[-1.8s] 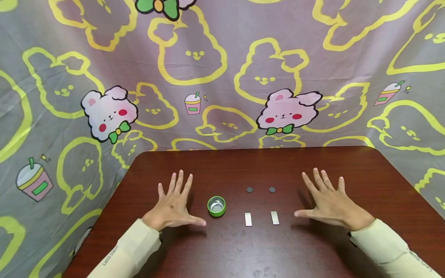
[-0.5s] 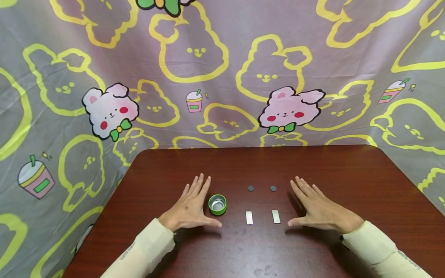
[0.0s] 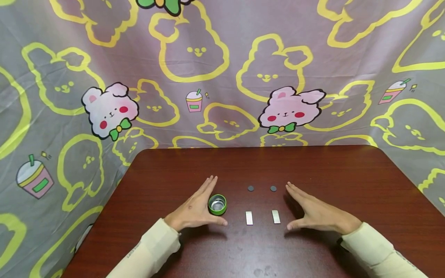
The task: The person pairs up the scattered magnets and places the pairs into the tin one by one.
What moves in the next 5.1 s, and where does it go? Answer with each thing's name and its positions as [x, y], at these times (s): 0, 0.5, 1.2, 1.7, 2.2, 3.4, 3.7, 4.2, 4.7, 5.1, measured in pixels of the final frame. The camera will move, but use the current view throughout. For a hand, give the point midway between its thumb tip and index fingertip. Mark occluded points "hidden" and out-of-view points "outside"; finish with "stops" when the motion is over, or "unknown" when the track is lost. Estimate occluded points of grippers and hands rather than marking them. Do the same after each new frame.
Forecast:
silver rectangular magnet: [249, 218] [249, 218] [249, 218] [249, 218] [249, 217] [252, 216] [254, 215] [259, 215] stops
silver rectangular magnet: [276, 216] [276, 216] [276, 216] [276, 216] [276, 216] [271, 215] [269, 215] [265, 215] stops
left hand: [222, 199] [229, 201] [242, 207] [250, 213] [251, 217] [255, 216] [257, 215] [259, 214] [259, 214] [250, 206]
right hand: [286, 206] [284, 208] [278, 207] [278, 212] [276, 214] [271, 217] [269, 217] [265, 216] stops

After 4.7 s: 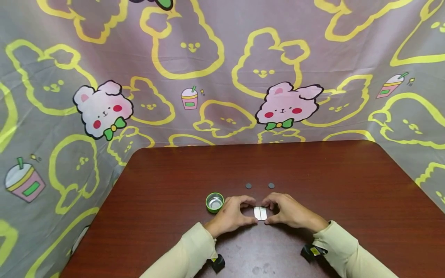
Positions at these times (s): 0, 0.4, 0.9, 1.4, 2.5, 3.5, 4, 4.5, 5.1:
silver rectangular magnet: [257, 213] [257, 214] [257, 214] [257, 214] [256, 214] [243, 204] [234, 202] [228, 200] [222, 200]
silver rectangular magnet: [264, 213] [264, 214] [263, 214] [263, 214] [262, 213] [249, 204] [240, 201] [234, 199] [227, 199]
left hand: [258, 212] [248, 205] [229, 195] [218, 197] [218, 204] stops
right hand: [264, 215] [262, 216] [261, 216] [261, 216] [260, 213] [248, 203] [239, 200] [233, 199] [227, 199]

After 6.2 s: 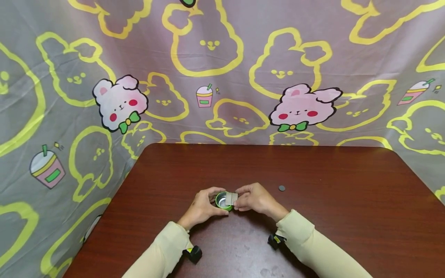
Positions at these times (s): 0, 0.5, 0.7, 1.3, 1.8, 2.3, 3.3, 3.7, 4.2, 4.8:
silver rectangular magnet: [234, 199] [229, 201] [229, 201] [228, 205] [226, 204] [226, 204] [227, 204] hidden hidden hidden
left hand: [228, 204] [228, 204] [228, 204] [227, 203] [228, 203] [227, 204] [230, 200] [236, 194] [246, 188] [257, 185]
right hand: [234, 200] [231, 199] [231, 199] [226, 205] [226, 206] [225, 206] [232, 206] [244, 202] [260, 194] [275, 187]

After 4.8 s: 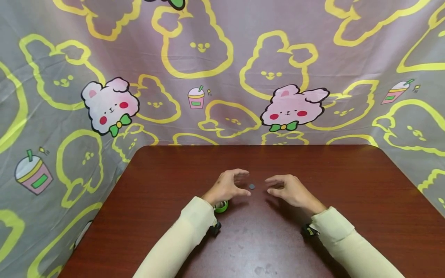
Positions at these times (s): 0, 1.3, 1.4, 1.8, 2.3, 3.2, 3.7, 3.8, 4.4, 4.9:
dark round magnet: hidden [274, 187] [274, 187] [271, 189] [267, 190] [264, 190] stops
left hand: [250, 184] [252, 186] [252, 186] [253, 187] [257, 188] stops

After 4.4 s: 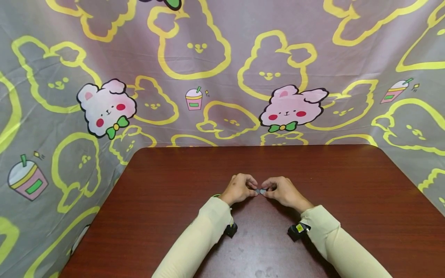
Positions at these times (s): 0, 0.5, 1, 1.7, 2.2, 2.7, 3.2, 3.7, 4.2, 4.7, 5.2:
left hand: [258, 191] [257, 191] [257, 191] [255, 190] [255, 193] [248, 189] [234, 188] [226, 194] [222, 201] [221, 207] [221, 206]
right hand: [263, 192] [263, 192] [262, 192] [262, 193] [263, 194] [261, 193] [263, 194] [262, 192] [263, 192] [263, 190] [255, 188]

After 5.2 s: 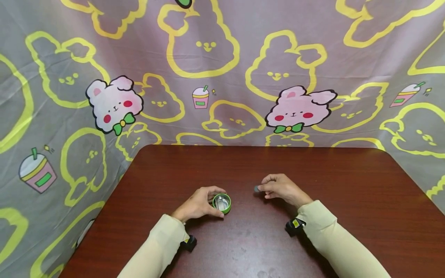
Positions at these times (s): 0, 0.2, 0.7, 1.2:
dark round magnet: [257, 189] [253, 189] [243, 192] [231, 195]
dark round magnet: [260, 188] [257, 188] [246, 190] [235, 194]
right hand: [260, 188] [256, 189] [245, 191] [235, 195]

